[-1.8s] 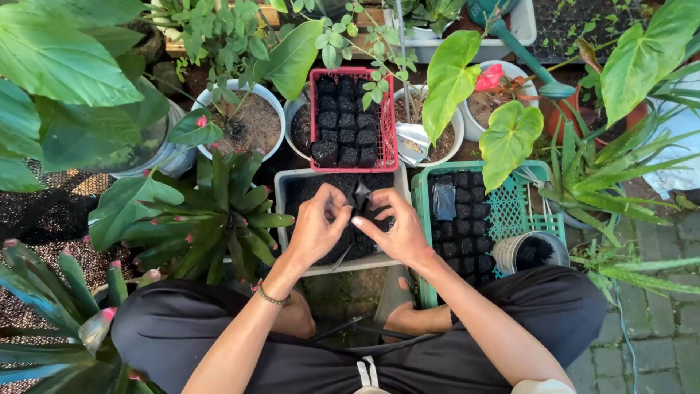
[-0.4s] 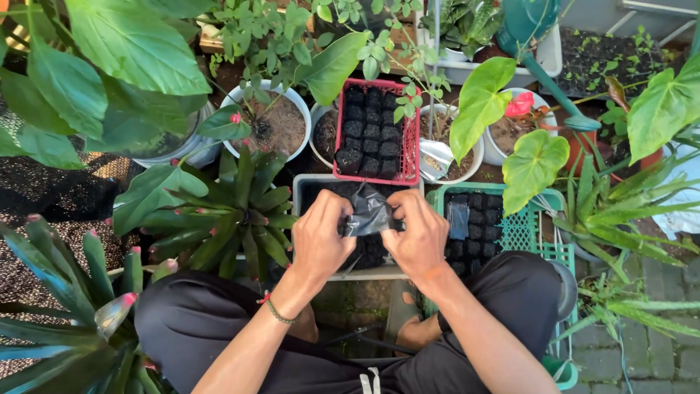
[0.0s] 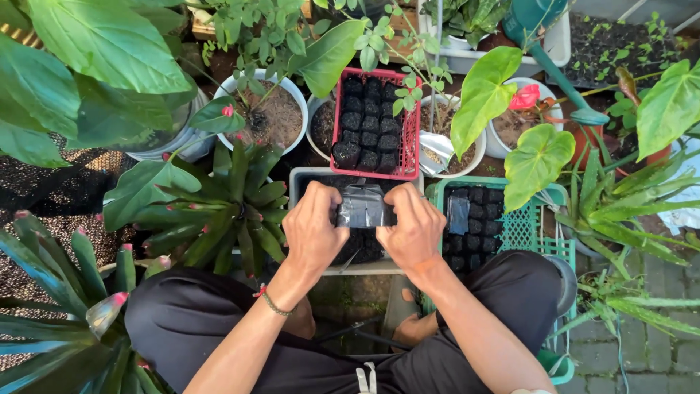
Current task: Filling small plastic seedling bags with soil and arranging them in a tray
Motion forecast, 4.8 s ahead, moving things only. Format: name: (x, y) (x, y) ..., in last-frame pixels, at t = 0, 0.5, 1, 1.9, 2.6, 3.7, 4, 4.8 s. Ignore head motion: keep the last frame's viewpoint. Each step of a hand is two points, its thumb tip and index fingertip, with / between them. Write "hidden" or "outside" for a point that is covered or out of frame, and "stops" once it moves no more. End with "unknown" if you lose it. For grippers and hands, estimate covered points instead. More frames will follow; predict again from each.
left hand: (334, 203)/(338, 202) (339, 213)/(357, 191) (348, 211)/(355, 195) (333, 211)/(336, 210) (336, 210)/(335, 211) (339, 202)/(343, 196) (334, 204)/(341, 202) (337, 200)/(344, 207)
right hand: (391, 200)/(385, 201) (387, 205)/(380, 206) (386, 197)/(378, 197) (386, 203)/(378, 212) (378, 195)/(370, 191) (376, 196)/(367, 197) (374, 195)/(370, 192) (383, 202)/(375, 211)

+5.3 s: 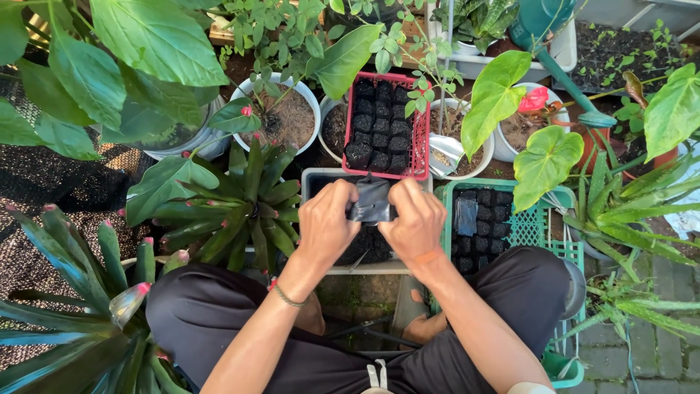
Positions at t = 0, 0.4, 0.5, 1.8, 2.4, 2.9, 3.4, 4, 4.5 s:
small black plastic seedling bag: (371, 201) (387, 210) (387, 215) (394, 204) (386, 203) (383, 204) (387, 203) (386, 208) (381, 208)
left hand: (356, 196)/(355, 200) (355, 205)/(364, 188) (361, 211)/(370, 200) (364, 201)/(363, 206) (356, 197)/(359, 211) (362, 203)/(357, 206) (360, 206)/(357, 204) stops
right hand: (393, 195)/(392, 207) (400, 196)/(406, 203) (397, 200)/(402, 207) (388, 212)/(380, 199) (385, 215)/(376, 205) (378, 221)/(370, 206) (379, 226)/(369, 207) (389, 208)/(377, 202) (380, 218)/(368, 207)

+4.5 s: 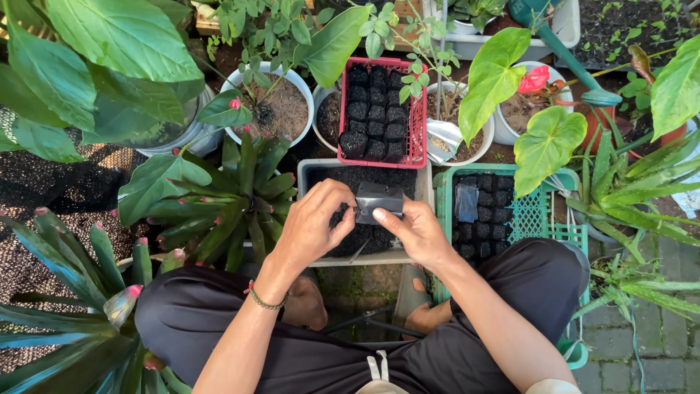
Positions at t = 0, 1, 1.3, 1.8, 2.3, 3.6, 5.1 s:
small black plastic seedling bag: (378, 204) (357, 210) (356, 208) (358, 204) (355, 210) (358, 204) (349, 204)
left hand: (353, 203)/(355, 204) (362, 230)/(364, 183) (356, 229)/(359, 181) (355, 221)/(355, 178) (358, 231)/(361, 188) (354, 225)/(360, 179) (355, 223)/(357, 174)
right hand: (377, 214)/(365, 202) (345, 241)/(359, 221) (341, 246)/(356, 220) (345, 244)/(353, 212) (342, 250)/(356, 220) (340, 238)/(354, 208) (388, 204)/(378, 191)

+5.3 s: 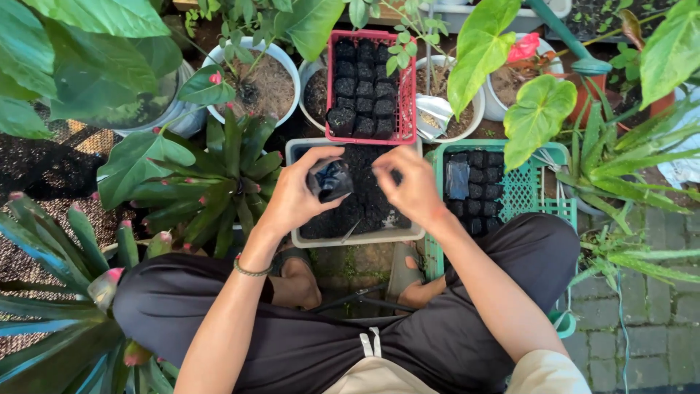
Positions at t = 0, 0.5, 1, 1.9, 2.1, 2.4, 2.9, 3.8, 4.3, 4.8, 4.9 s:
small black plastic seedling bag: (329, 181) (328, 207) (313, 201) (348, 249) (347, 249) (348, 246) (343, 239) (333, 230) (330, 223) (332, 200) (330, 197)
metal spoon: (351, 231) hidden hidden hidden hidden hidden hidden (393, 183) (380, 201) (395, 174) (399, 171)
left hand: (344, 196)/(343, 149) (331, 225)/(340, 183) (322, 220)/(325, 173) (333, 255)/(346, 228) (332, 255)/(345, 228) (332, 254)/(343, 227) (327, 247)/(336, 220) (319, 241)/(327, 210) (321, 237)/(326, 206) (337, 217)/(342, 175) (338, 217)/(340, 172)
right hand: (377, 170)/(373, 166) (349, 239)/(346, 229) (368, 206)/(365, 204) (360, 212)/(356, 206) (368, 196)/(365, 192) (367, 168)/(359, 159) (381, 200)/(376, 193) (399, 175)/(396, 178) (387, 195)/(380, 198) (426, 166)/(415, 168) (435, 164)/(422, 168)

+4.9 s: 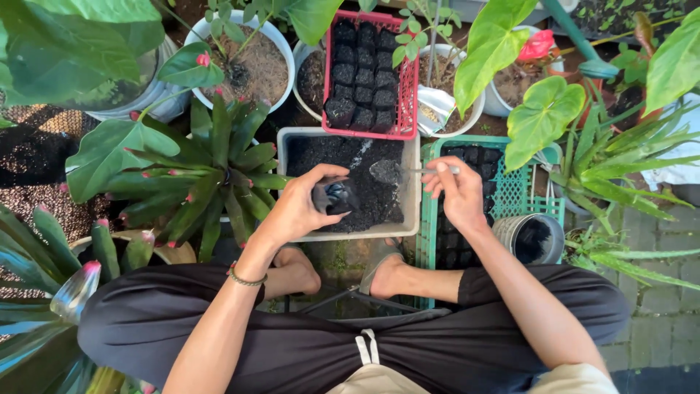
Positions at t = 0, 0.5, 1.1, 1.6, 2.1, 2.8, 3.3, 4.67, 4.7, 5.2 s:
small black plastic seedling bag: (334, 197) (338, 188) (347, 201) (347, 199) (345, 196) (352, 194) (351, 189) (345, 191) (345, 191) (354, 197)
metal spoon: (407, 171) (417, 179) (399, 197) (374, 199) (377, 202) (372, 210) (377, 201) (379, 203) (380, 203) (389, 203)
left hand: (341, 218)/(346, 171) (342, 208)/(342, 167) (354, 216)/(360, 170) (361, 216)/(365, 173) (362, 215)/(362, 169) (361, 210)/(358, 169) (362, 215)/(357, 159) (361, 212)/(352, 167) (363, 211)/(352, 167) (369, 213)/(358, 171)
right hand: (443, 164)/(428, 167) (460, 173)/(443, 179) (434, 191)/(416, 196) (397, 232)/(384, 220) (397, 241)/(386, 229) (396, 250)/(386, 238) (398, 239)/(389, 226) (398, 246)/(389, 233) (400, 246)/(390, 232) (410, 252)/(404, 235)

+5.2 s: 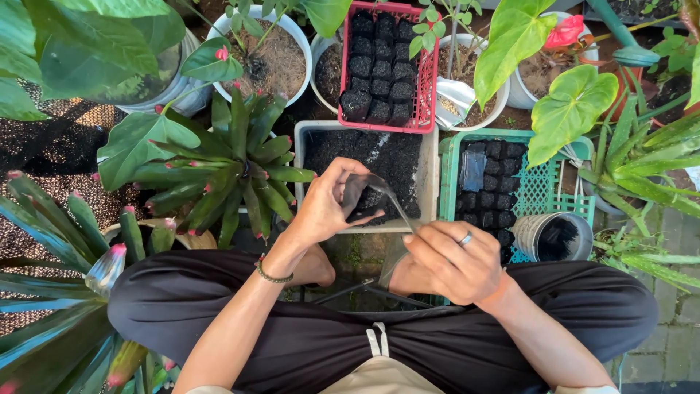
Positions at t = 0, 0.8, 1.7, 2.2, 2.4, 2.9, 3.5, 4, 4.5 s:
small black plastic seedling bag: (362, 195) (361, 189) (353, 186) (352, 187) (362, 185) (356, 194) (361, 190) (360, 190) (345, 185)
metal spoon: (395, 202) (390, 203) (377, 198) (381, 198) (379, 202) (377, 213) (382, 209) (378, 214) (382, 202)
left hand: (377, 212)/(367, 170) (363, 207)/(364, 166) (373, 203)/(365, 160) (371, 208)/(359, 159) (373, 208)/(365, 150) (364, 217)/(362, 161) (367, 212)/(365, 159) (366, 209)/(363, 162) (363, 215)/(363, 158)
right hand: (416, 254)/(408, 237) (402, 253)/(395, 235) (401, 250)/(381, 232) (406, 247)/(391, 231) (400, 245)/(382, 229) (402, 248)/(381, 239) (403, 247)/(394, 234) (405, 250)/(391, 240) (428, 245)/(406, 234)

